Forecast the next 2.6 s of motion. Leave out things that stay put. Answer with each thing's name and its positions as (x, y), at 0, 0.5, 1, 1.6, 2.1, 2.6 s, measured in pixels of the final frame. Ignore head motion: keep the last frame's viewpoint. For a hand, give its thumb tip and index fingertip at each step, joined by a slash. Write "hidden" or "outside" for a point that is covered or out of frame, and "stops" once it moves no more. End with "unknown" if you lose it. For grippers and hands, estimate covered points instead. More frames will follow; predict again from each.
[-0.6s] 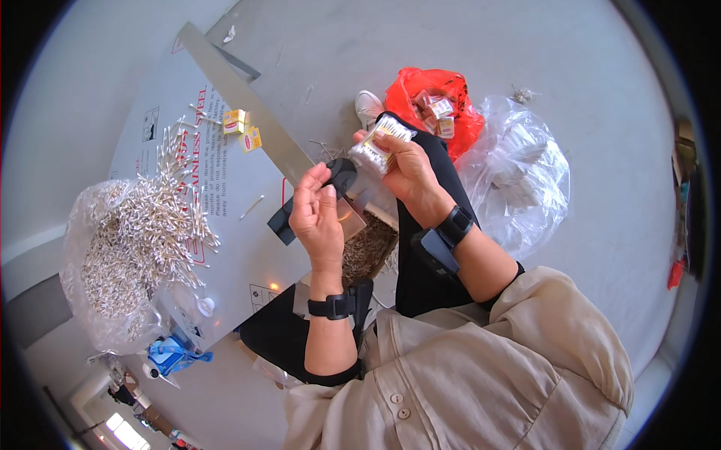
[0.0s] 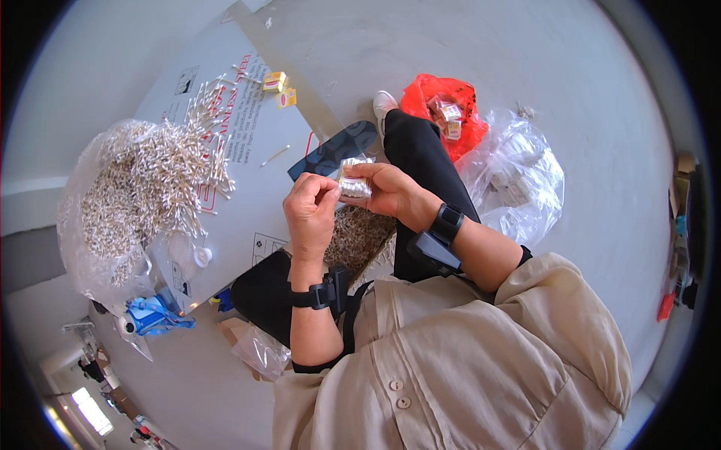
small clear packet of cotton swabs: (355, 180) (344, 194) (347, 187) (346, 175) (341, 170) (337, 165)
left hand: (338, 190)/(334, 186) (352, 196)/(344, 189) (359, 189)/(343, 181) (344, 176)/(339, 172) (337, 170)/(332, 166) (333, 178)/(327, 167)
right hand: (345, 165)/(342, 168) (341, 173)/(333, 177) (345, 171)/(335, 175) (355, 162)/(347, 177) (359, 168)/(355, 166) (347, 176)/(330, 170)

